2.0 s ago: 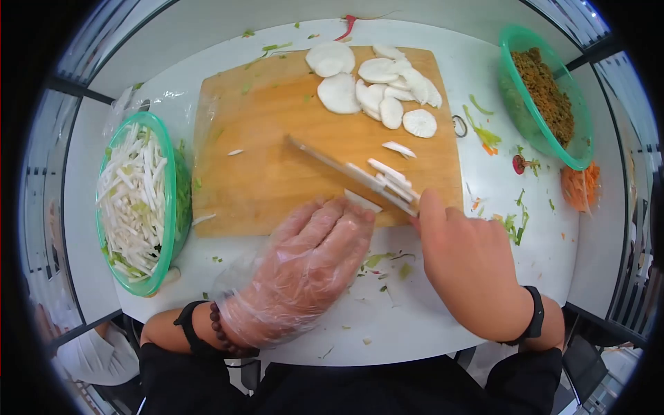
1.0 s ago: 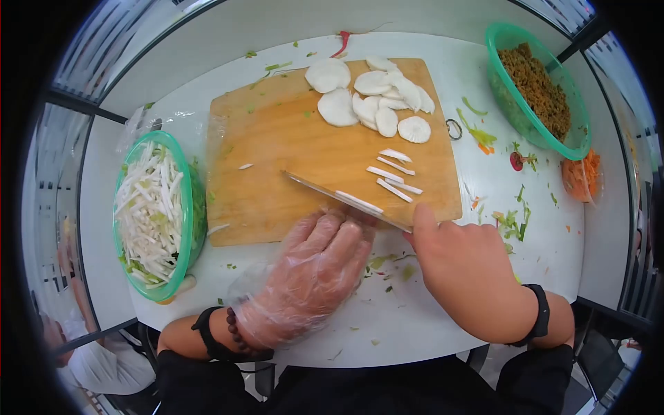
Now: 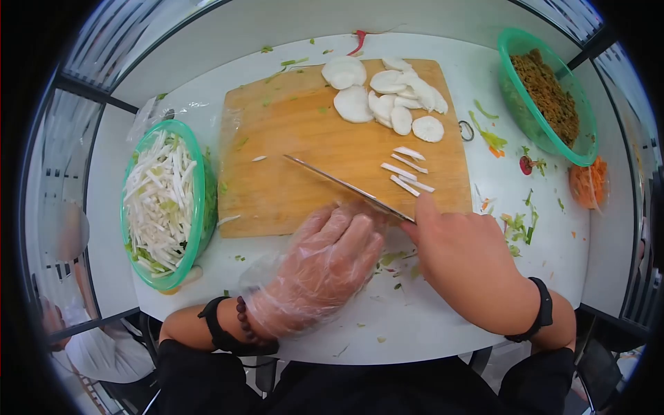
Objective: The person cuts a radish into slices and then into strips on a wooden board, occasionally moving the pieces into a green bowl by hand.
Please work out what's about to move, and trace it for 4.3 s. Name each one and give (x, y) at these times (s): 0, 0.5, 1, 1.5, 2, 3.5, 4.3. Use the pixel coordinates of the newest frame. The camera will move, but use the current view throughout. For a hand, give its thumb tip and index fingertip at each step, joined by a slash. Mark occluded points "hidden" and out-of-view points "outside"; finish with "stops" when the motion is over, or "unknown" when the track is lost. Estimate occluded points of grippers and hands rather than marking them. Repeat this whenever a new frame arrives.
kitchen knife with green handle: (368, 196) (370, 203) (402, 135) (428, 193) (477, 162) (503, 108) (510, 102)
bunch of white radish strips: (408, 177) (408, 177) (408, 177) (402, 178) (422, 206) (356, 195) hidden
left hand: (361, 253)/(375, 228) (362, 255)/(367, 238) (361, 256)/(378, 217) (351, 235)/(379, 210) (320, 137)/(320, 110) (340, 183)/(342, 170) (325, 171)/(326, 155)
right hand: (423, 236)/(433, 229) (417, 238)/(439, 235) (458, 188)/(480, 185) (479, 193)/(485, 178) (534, 170)/(548, 156) (556, 137)/(572, 132) (561, 138)/(573, 133)

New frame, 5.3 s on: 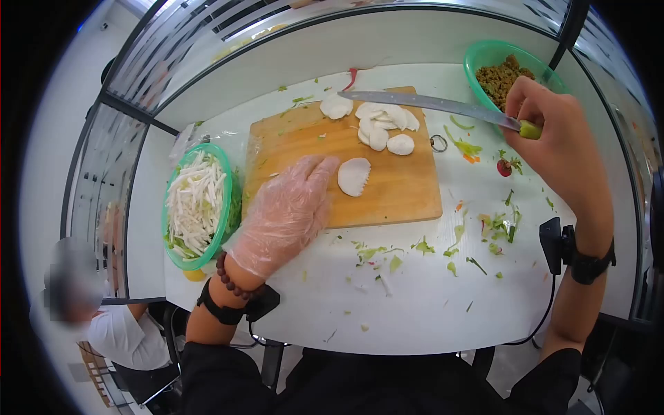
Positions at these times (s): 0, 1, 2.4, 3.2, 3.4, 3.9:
kitchen knife with green handle: (456, 108) (386, 168) (381, 201) (371, 183) (375, 185) (368, 183)
round white radish slice: (354, 176) (363, 197) (352, 195) stops
left hand: (326, 201)/(333, 161) (349, 226)/(360, 204) (356, 234)/(361, 208) (356, 250)/(356, 215) stops
right hand: (509, 126)/(523, 118) (424, 195)/(436, 189) (423, 219)/(424, 217) (395, 211)/(409, 210) (401, 214)/(414, 213) (392, 208)/(406, 208)

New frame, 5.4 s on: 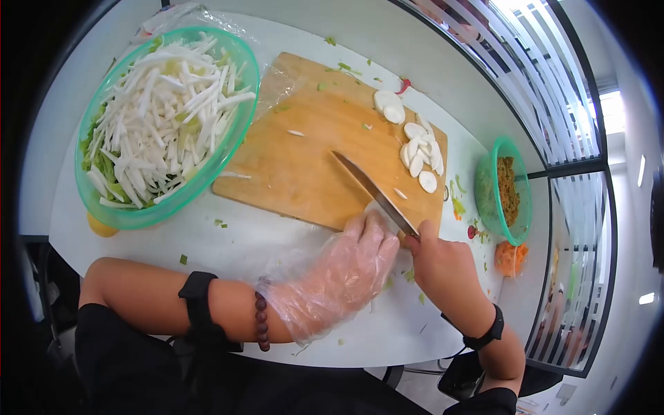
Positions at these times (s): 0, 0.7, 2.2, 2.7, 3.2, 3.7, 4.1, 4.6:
kitchen knife with green handle: (386, 203) (388, 195) (399, 195) (399, 213) (402, 198) (393, 216) stops
right hand: (407, 241)/(422, 245) (405, 232)/(422, 237) (411, 233)/(429, 237) (414, 250)/(431, 252) (418, 233)/(434, 225) (414, 254)/(429, 251) (415, 257)/(428, 254) (417, 251)/(431, 248)

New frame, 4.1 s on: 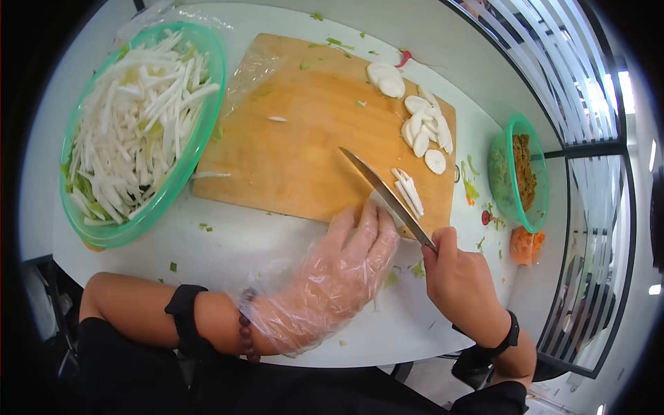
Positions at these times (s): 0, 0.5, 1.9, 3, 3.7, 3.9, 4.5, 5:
kitchen knife with green handle: (396, 206) (394, 203) (398, 201) (410, 185) (436, 244) (448, 246) (449, 259) (424, 253)
bunch of white radish strips: (408, 192) (408, 192) (408, 192) (408, 192) (432, 212) (433, 207) (433, 207) (405, 160)
left hand: (364, 265)/(372, 237) (360, 266)/(383, 229) (351, 268)/(385, 226) (355, 265)/(389, 225) (426, 234)/(415, 208) (430, 181)/(418, 164) (401, 205)/(425, 165) (360, 130)/(400, 118)
right hand: (422, 251)/(436, 248) (424, 245)/(439, 242) (417, 246)/(433, 241) (433, 239)/(441, 224) (457, 253)/(465, 252) (460, 265)/(484, 262) (450, 298)/(444, 283) (430, 294)/(405, 266)

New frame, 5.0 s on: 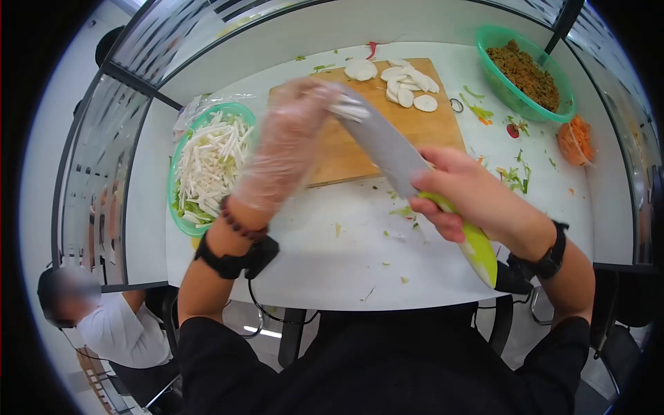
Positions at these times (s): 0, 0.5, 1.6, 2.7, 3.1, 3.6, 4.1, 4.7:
kitchen knife with green handle: (394, 156) (380, 35) (512, 26) (428, 54) (376, 83) (393, 150) (410, 157) (412, 163)
round white radish slice: (361, 70) (361, 70) (340, 65) (374, 151) (372, 143) (372, 150) (376, 160) (377, 157)
left hand: (323, 109)/(340, 90) (202, 136)/(197, 115) (329, 64)/(313, 58) (381, 167)/(372, 115) (363, 177)/(369, 131) (355, 202)/(370, 158) (357, 194)/(371, 164) (355, 194)/(370, 163)
right hand: (410, 182)/(396, 175) (413, 60)/(399, 60) (525, 29)/(523, 33) (450, 72)/(437, 71) (417, 102)/(431, 103) (447, 173)/(444, 163) (457, 173)/(448, 154) (455, 182)/(450, 169)

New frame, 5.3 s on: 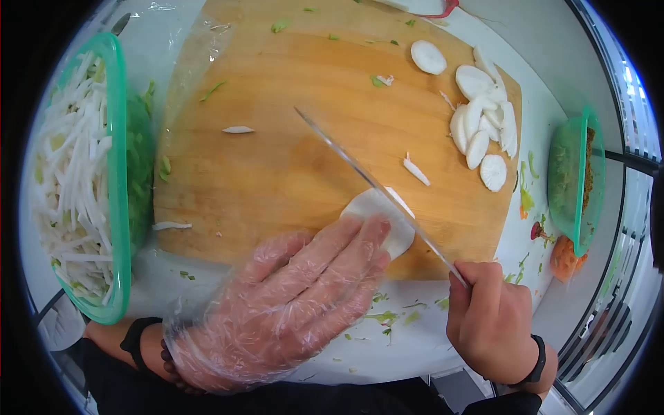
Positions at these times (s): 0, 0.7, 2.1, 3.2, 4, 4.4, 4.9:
kitchen knife with green handle: (399, 207) (402, 208) (391, 200) (371, 190) (375, 204) (376, 218) (367, 220)
round white radish slice: (380, 220) (381, 217) (378, 224) (374, 233) (368, 239) (365, 243) (362, 260)
left hand: (334, 297)/(367, 262) (324, 292)/(365, 259) (320, 297)/(377, 260) (315, 296)/(373, 267) (319, 302)/(371, 272) (315, 303)/(363, 275) (318, 308)/(371, 283)
right hand: (449, 285)/(456, 276) (448, 285)/(455, 280) (436, 281)/(450, 283) (416, 262)/(437, 263) (428, 281)/(439, 274) (414, 285)/(436, 285) (403, 284)/(430, 285)

